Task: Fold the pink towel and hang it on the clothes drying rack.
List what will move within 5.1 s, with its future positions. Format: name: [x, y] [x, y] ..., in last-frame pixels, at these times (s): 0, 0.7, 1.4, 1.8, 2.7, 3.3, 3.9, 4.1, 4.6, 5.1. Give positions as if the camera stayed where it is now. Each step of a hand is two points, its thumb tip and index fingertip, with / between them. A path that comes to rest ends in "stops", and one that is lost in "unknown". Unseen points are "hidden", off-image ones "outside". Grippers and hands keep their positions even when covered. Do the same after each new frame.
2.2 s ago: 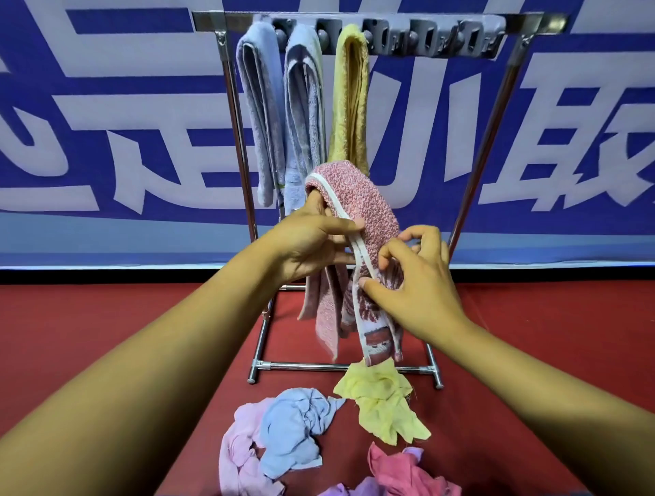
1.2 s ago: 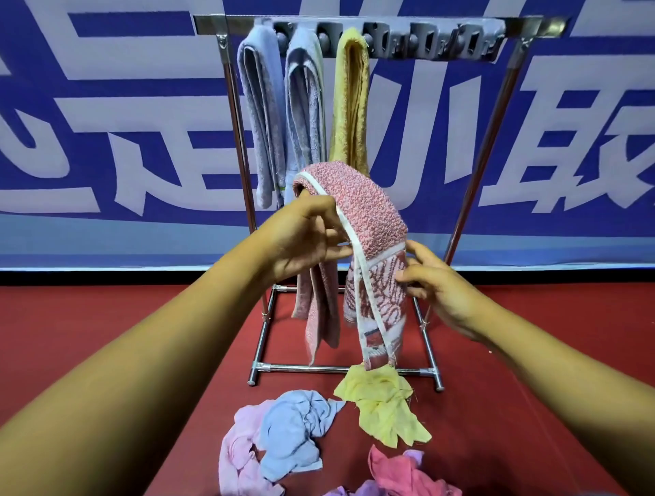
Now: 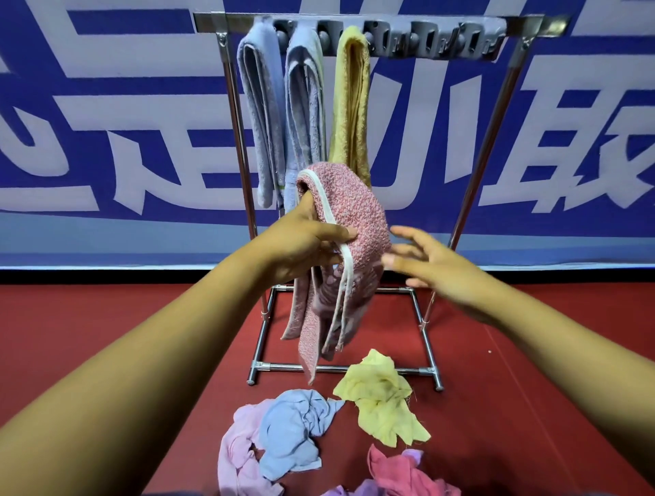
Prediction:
pink patterned towel: [350, 217] [341, 212] [359, 280] [365, 286] [370, 311] [379, 312] [337, 321] [349, 316] [374, 300] [362, 349]
left hand: [354, 237]/[349, 200] [362, 243]/[350, 206] [357, 235]/[350, 224] [361, 271]/[341, 210] [358, 273]/[340, 197] [361, 256]/[364, 240] [360, 268]/[353, 229] [356, 250]/[355, 219] [357, 272]/[357, 213] [351, 264]/[353, 216]
right hand: [379, 261]/[382, 231] [359, 244]/[366, 245] [386, 241]/[381, 247] [387, 235]/[384, 234] [369, 269]/[381, 232] [383, 254]/[390, 216] [362, 290]/[368, 255] [370, 274]/[375, 243] [367, 262]/[365, 236] [386, 242]/[367, 231]

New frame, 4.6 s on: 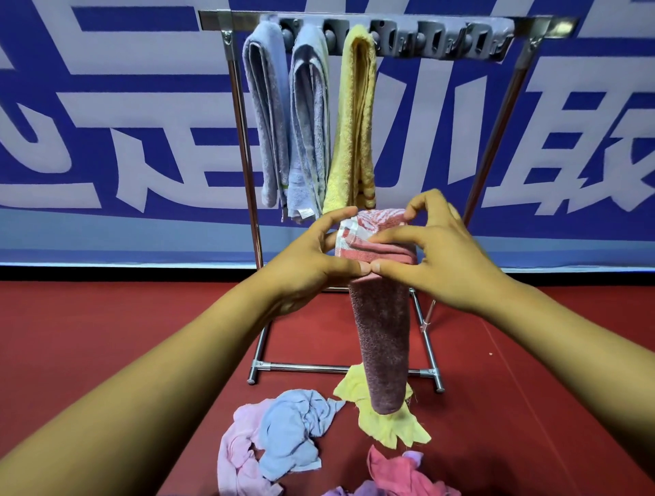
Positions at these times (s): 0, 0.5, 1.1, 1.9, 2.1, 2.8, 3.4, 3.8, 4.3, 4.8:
pink patterned towel: [379, 302] [366, 351] [368, 295] [388, 346] [383, 352] [392, 317] [388, 336] [378, 331] [377, 341] [387, 330]
left hand: [362, 273]/[363, 213] [356, 265]/[359, 217] [361, 240]/[374, 245] [368, 242]/[364, 229] [375, 245]/[372, 239] [380, 258]/[382, 258] [378, 248]/[378, 235] [378, 250]/[374, 242] [369, 246]/[368, 243] [367, 227]/[360, 229]
right hand: [372, 263]/[370, 237] [392, 243]/[373, 231] [388, 226]/[375, 216] [387, 227]/[376, 230] [390, 218]/[384, 235] [388, 211]/[382, 221] [388, 224]/[376, 226] [416, 252]/[412, 236] [413, 238]/[387, 229] [396, 225]/[396, 230]

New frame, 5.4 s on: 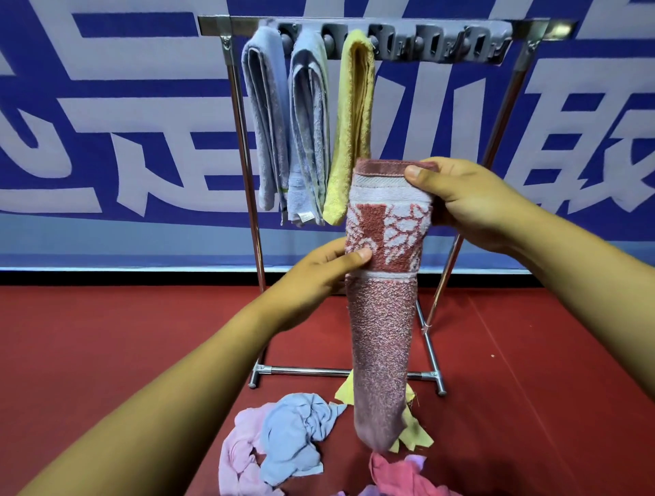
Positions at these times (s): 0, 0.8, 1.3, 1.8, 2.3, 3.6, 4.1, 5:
pink patterned towel: [383, 302] [378, 311] [388, 305] [377, 313] [390, 309] [372, 299] [376, 287] [369, 257]
left hand: [369, 256]/[383, 254] [366, 238]/[379, 233] [382, 253]/[388, 256] [370, 226]/[377, 225] [377, 270]/[385, 274] [370, 262]/[372, 230] [370, 233]/[372, 203] [379, 237]/[370, 183]
right hand: [402, 169]/[390, 178] [383, 220]/[370, 224] [401, 222]/[388, 247] [389, 253]/[378, 255] [404, 235]/[387, 237] [398, 275]/[383, 256] [397, 289]/[385, 273] [364, 273]/[396, 261]

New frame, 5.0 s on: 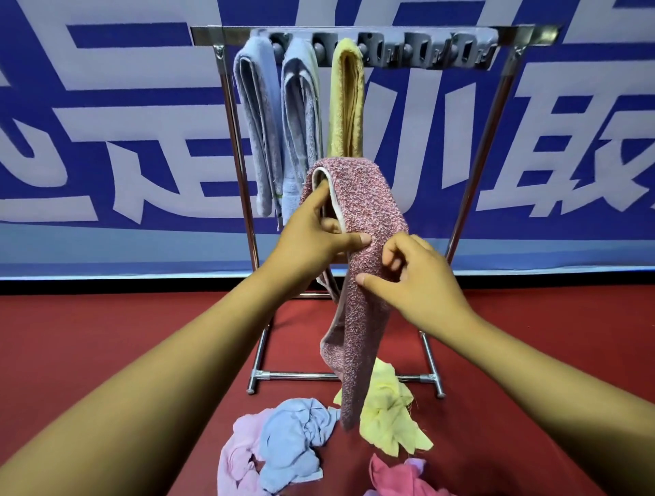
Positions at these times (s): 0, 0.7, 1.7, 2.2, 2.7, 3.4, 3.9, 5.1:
pink patterned towel: [360, 261] [374, 275] [382, 297] [389, 308] [385, 293] [391, 271] [393, 257] [399, 202]
left hand: [369, 241]/[360, 189] [349, 256]/[358, 202] [350, 244]/[343, 242] [374, 311]/[384, 296] [360, 318]/[374, 293] [331, 379]/[342, 367] [324, 389]/[330, 366] [404, 140]/[407, 164]
right hand: [356, 277]/[387, 264] [380, 253]/[370, 238] [372, 256]/[363, 236] [381, 242]/[372, 230] [397, 224]/[388, 207] [420, 186]/[412, 169] [423, 173]/[414, 154] [413, 156]/[419, 163]

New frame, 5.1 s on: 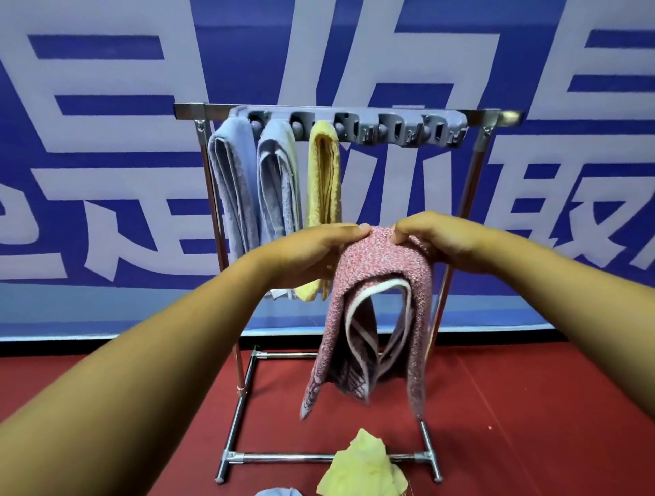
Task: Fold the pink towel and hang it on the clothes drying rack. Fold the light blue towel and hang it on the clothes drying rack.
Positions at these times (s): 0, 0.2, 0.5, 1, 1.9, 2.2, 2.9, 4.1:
pink patterned towel: [377, 281] [374, 247] [376, 202] [371, 179] [366, 198] [359, 226] stops
light blue towel: [278, 492] [278, 492] [278, 492] [278, 492] [278, 492] [278, 492] outside [294, 478]
left hand: [377, 228]/[383, 245] [366, 209]/[378, 226] [363, 161]/[368, 167] [354, 121]/[352, 111] [345, 182]/[368, 187] [321, 319]/[329, 322] outside/[286, 491] [280, 465]/[276, 471]
right hand: [388, 240]/[395, 249] [393, 208]/[388, 217] [410, 163]/[398, 154] [369, 122]/[361, 116] [381, 195]/[377, 178] [368, 317]/[368, 297] outside/[343, 495] [332, 426]/[327, 425]

